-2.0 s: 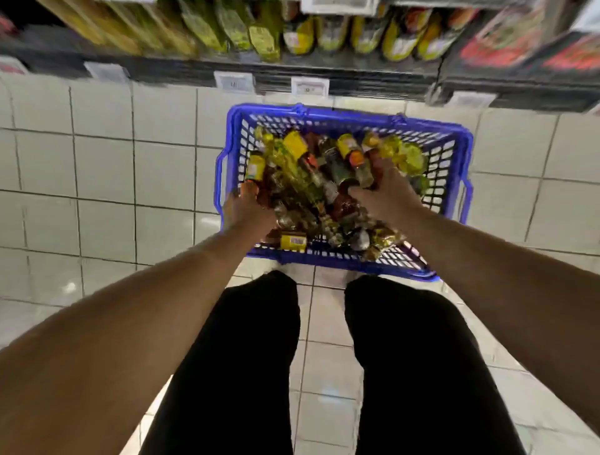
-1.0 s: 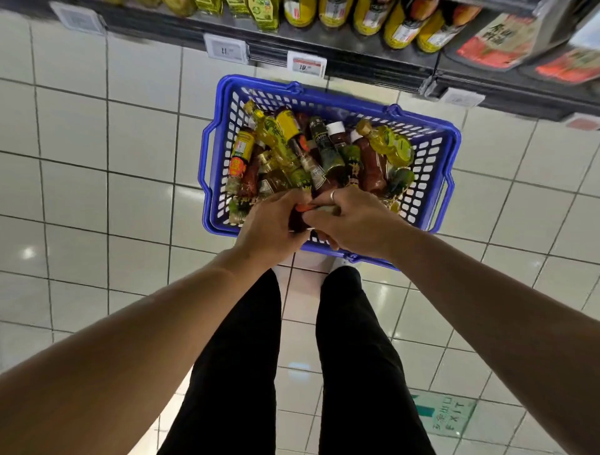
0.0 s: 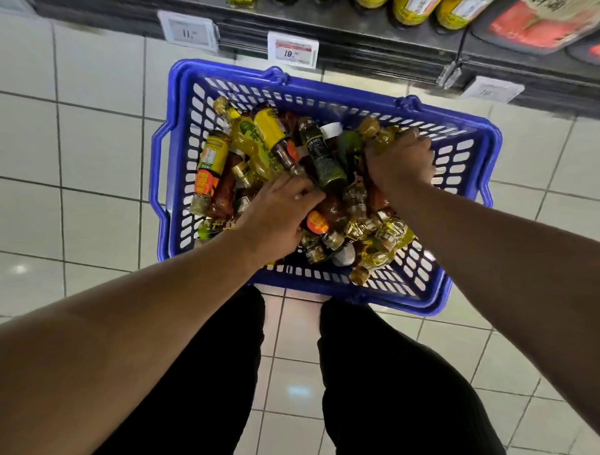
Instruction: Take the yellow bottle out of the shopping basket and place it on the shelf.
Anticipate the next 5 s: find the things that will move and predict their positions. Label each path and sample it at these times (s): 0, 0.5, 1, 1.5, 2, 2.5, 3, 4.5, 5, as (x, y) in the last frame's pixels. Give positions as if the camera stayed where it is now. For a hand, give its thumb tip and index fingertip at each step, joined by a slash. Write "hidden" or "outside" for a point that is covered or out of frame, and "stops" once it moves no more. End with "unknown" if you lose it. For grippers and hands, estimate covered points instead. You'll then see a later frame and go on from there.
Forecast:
yellow gourd-shaped oil bottle: (388, 141) (432, 153) (350, 216) (305, 236) (413, 346) hidden hidden hidden hidden
yellow gourd-shaped oil bottle: (384, 247) (384, 247) (384, 247) (379, 247) (505, 344) hidden hidden hidden hidden
dark bottle with yellow and orange label: (310, 216) (314, 241) stops
left hand: (299, 231)/(318, 190) (339, 246)/(331, 171) (352, 266)/(339, 205) (306, 284)/(307, 250) (445, 382)/(408, 338) unknown
right hand: (369, 141)/(411, 134) (405, 151)/(416, 166) (402, 250)/(391, 232) (352, 249)/(385, 242) (493, 351)/(504, 366) unknown

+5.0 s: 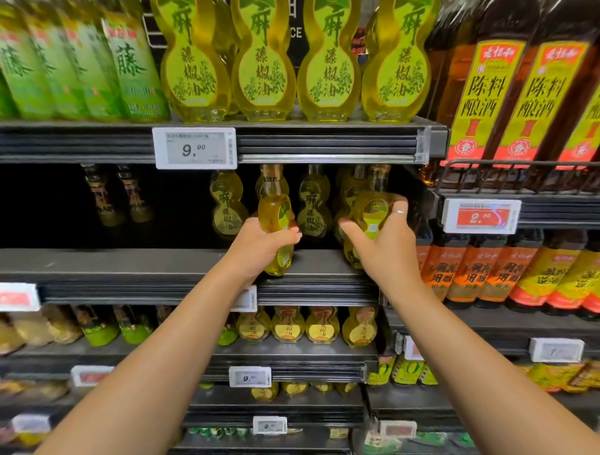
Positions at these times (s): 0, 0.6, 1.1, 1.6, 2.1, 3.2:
yellow gourd-shaped oil bottle: (276, 223) (274, 221) (272, 221) (304, 214) (301, 217) hidden
left hand: (301, 236)/(298, 232) (299, 234)/(283, 226) (292, 249)/(277, 229) (306, 242)/(303, 225) (254, 262)/(255, 250) outside
right hand: (344, 220)/(387, 195) (339, 245)/(381, 218) (332, 261)/(349, 227) (299, 246)/(318, 215) (324, 290)/(329, 267) outside

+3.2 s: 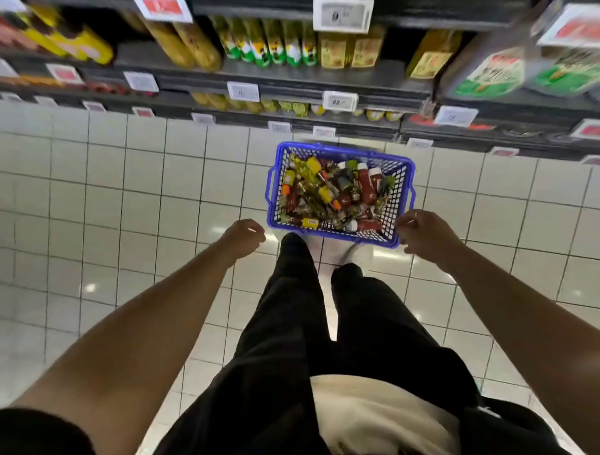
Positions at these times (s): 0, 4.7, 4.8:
yellow gourd-shaped oil bottle: (304, 172) hidden (287, 192)

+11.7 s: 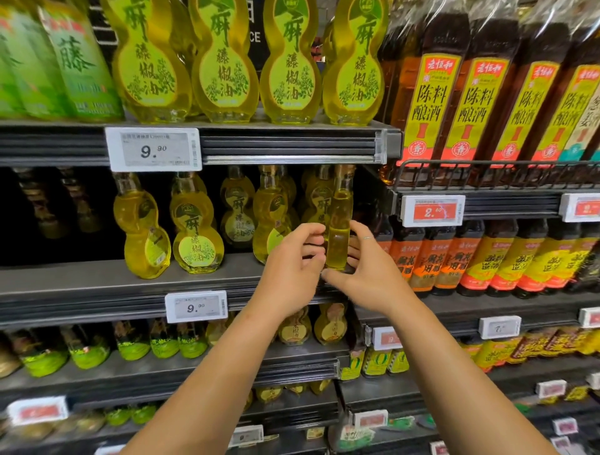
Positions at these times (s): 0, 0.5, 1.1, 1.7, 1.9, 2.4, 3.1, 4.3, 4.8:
yellow gourd-shaped oil bottle: (338, 220) (332, 220) (330, 213) (329, 212) (329, 212) (329, 212) (329, 214) (321, 213) (321, 213)
left hand: (318, 251)/(323, 225) (326, 246)/(311, 222) (324, 238)/(305, 221) (280, 244)/(256, 229) (278, 243)/(258, 235) (270, 261)/(271, 239) (279, 249)/(254, 224) (224, 250)/(220, 245) (165, 256)/(135, 235)
right hand: (321, 270)/(337, 223) (338, 261)/(335, 235) (341, 248)/(345, 212) (323, 250)/(328, 222) (290, 258)/(298, 225) (264, 242)/(279, 235) (325, 240)/(349, 219) (311, 266)/(328, 238) (183, 255)/(221, 222)

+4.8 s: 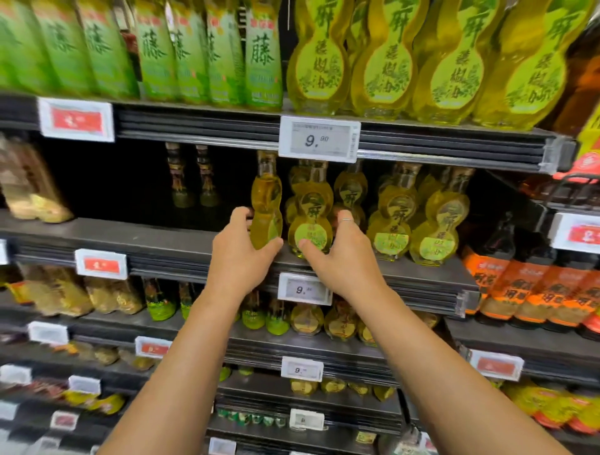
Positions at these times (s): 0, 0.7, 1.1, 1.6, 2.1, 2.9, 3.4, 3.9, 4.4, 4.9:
yellow gourd-shaped oil bottle: (265, 205) (275, 206) (275, 206) (275, 206) (275, 206) (275, 206) (276, 205) (277, 208) (286, 207) (291, 207)
yellow gourd-shaped oil bottle: (311, 212) (336, 217) (337, 216) (342, 210) (345, 209) stops
left hand: (282, 238)/(258, 215) (280, 238)/(269, 219) (344, 252)/(314, 214) (340, 237)/(315, 208) (344, 236)/(318, 206) (264, 233)/(247, 211) (271, 251)/(267, 220) (290, 249)/(272, 210) (307, 237)/(270, 215) (315, 232)/(271, 220)
right hand: (300, 239)/(333, 214) (331, 243)/(355, 212) (340, 250)/(355, 229) (431, 247)/(467, 227) (424, 249)/(454, 227) (323, 237)/(330, 209) (254, 212)/(280, 231) (272, 222)/(277, 224) (346, 245)/(346, 233) (412, 244)/(459, 220)

